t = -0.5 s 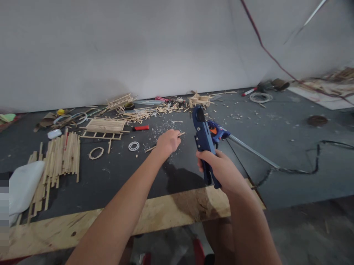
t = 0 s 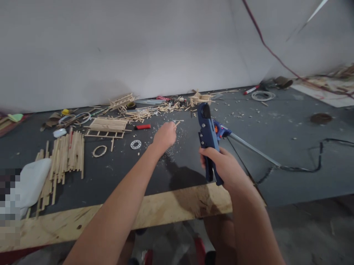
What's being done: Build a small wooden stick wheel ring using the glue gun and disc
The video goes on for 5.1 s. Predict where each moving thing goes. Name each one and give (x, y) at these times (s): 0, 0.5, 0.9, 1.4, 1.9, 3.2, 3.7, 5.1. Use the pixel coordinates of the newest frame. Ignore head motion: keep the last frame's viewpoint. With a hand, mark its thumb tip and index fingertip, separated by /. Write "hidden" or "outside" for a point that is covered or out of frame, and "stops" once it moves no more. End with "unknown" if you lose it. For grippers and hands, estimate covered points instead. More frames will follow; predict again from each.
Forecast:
blue hand cutter: (209, 141) (207, 136) (201, 136) (194, 142) (165, 167) (156, 176) (155, 171) (157, 184)
thin wooden stick: (166, 133) (157, 148) (147, 156) (124, 156) (130, 176) (136, 179) (132, 193) (131, 187)
left hand: (175, 128)/(176, 131) (174, 134)/(176, 133) (160, 156)/(161, 157) (132, 157)/(133, 160) (137, 174)/(138, 181) (138, 179)/(145, 182) (141, 173)/(142, 180) (134, 185)/(136, 195)
right hand: (199, 148)/(202, 157) (187, 152)/(190, 150) (177, 153)/(182, 151) (182, 154)/(184, 156) (163, 184)/(165, 175) (160, 192)/(159, 185) (160, 187)/(164, 191) (163, 202)/(163, 197)

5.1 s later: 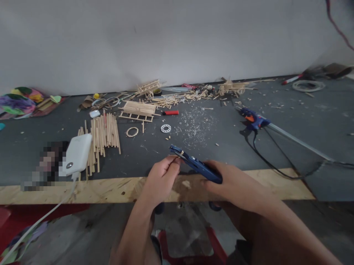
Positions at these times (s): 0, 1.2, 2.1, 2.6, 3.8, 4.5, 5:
blue hand cutter: (197, 164) (194, 147) (201, 143) (195, 158) (196, 148) (197, 156) (195, 156)
thin wooden stick: (175, 163) (177, 147) (175, 155) (173, 159) (172, 152) (174, 154) (175, 154)
left hand: (179, 160)/(179, 171) (182, 142)/(184, 150) (183, 144)/(186, 149) (179, 155)/(181, 164) (176, 146)/(180, 154) (179, 152)/(182, 161) (178, 152)/(184, 159)
right hand: (206, 180)/(203, 176) (203, 157)/(209, 165) (206, 154)/(210, 162) (202, 172)/(204, 170) (202, 159)/(208, 166) (202, 166)/(207, 166) (203, 165)/(207, 168)

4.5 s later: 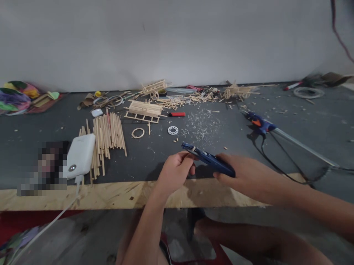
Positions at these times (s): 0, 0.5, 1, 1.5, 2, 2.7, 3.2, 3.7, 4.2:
left hand: (192, 157)/(195, 165) (191, 156)/(196, 164) (192, 155)/(192, 166) (191, 152)/(194, 162) (191, 153)/(193, 163) (195, 149)/(198, 158) (195, 149)/(196, 160) (194, 150)/(195, 159) (195, 148)/(196, 157)
right hand: (216, 172)/(219, 170) (216, 170)/(219, 173) (214, 171)/(219, 178) (216, 167)/(223, 176) (215, 166)/(222, 175) (217, 168)/(217, 166) (215, 167)/(221, 169) (215, 165)/(220, 169) (216, 164)/(223, 171)

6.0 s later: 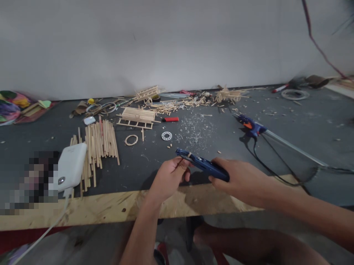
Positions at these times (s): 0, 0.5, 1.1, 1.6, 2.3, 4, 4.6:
blue hand cutter: (204, 164) (203, 163) (200, 161) (202, 159) (201, 149) (205, 156) (201, 160)
thin wooden stick: (183, 163) (181, 161) (181, 160) (178, 164) (175, 161) (175, 150) (180, 159)
left hand: (190, 158)/(190, 171) (187, 157)/(188, 171) (187, 156)/(188, 167) (184, 156)/(187, 166) (177, 159)/(181, 167) (180, 149)/(184, 154) (183, 161)/(185, 169)
right hand: (212, 175)/(215, 175) (211, 175)/(209, 169) (208, 171)/(215, 176) (209, 169)/(219, 177) (207, 158)/(212, 149) (210, 169)/(208, 161) (207, 173)/(206, 168)

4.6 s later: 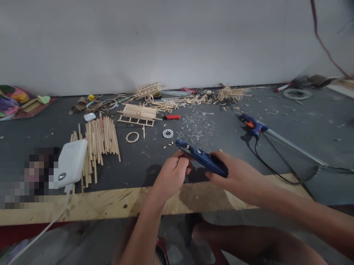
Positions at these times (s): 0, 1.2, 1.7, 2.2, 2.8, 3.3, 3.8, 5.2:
blue hand cutter: (202, 158) (203, 156) (211, 152) (221, 145) (251, 149) (242, 138) (231, 131) (251, 128)
thin wooden stick: (183, 156) (182, 155) (168, 157) (185, 148) (193, 142) (189, 141) (139, 150) (164, 141)
left hand: (185, 159)/(187, 166) (185, 154)/(189, 160) (174, 157)/(174, 163) (188, 151)/(188, 146) (193, 145)/(193, 148) (191, 144)/(193, 146) (145, 153)/(146, 154) (173, 140)/(172, 146)
right hand: (209, 170)/(208, 165) (211, 164)/(220, 173) (216, 163)/(223, 169) (222, 157)/(229, 167) (248, 160)/(257, 176) (235, 142)/(230, 155) (225, 133)/(216, 142) (244, 129)/(233, 137)

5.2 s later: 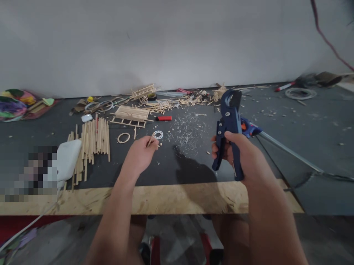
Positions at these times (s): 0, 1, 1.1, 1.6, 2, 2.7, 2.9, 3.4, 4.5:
blue hand cutter: (230, 131) (226, 130) (227, 130) (230, 129) (234, 130) (187, 156) (184, 168) (179, 172) (177, 171)
thin wooden stick: (149, 143) (158, 128) (164, 125) (171, 124) (158, 108) (163, 160) (161, 166) (158, 172) (156, 171)
left hand: (157, 142)/(157, 148) (162, 133)/(162, 131) (168, 130)/(167, 128) (171, 129)/(172, 131) (163, 113)/(159, 112) (166, 160)/(171, 169) (163, 165)/(165, 176) (160, 172)/(157, 184) (157, 170)/(160, 180)
right hand: (223, 132)/(213, 140) (219, 131)/(210, 139) (220, 130)/(212, 139) (223, 131)/(214, 139) (227, 131)/(218, 140) (189, 175)/(186, 166) (187, 186)/(183, 173) (183, 189)/(181, 179) (179, 186)/(176, 173)

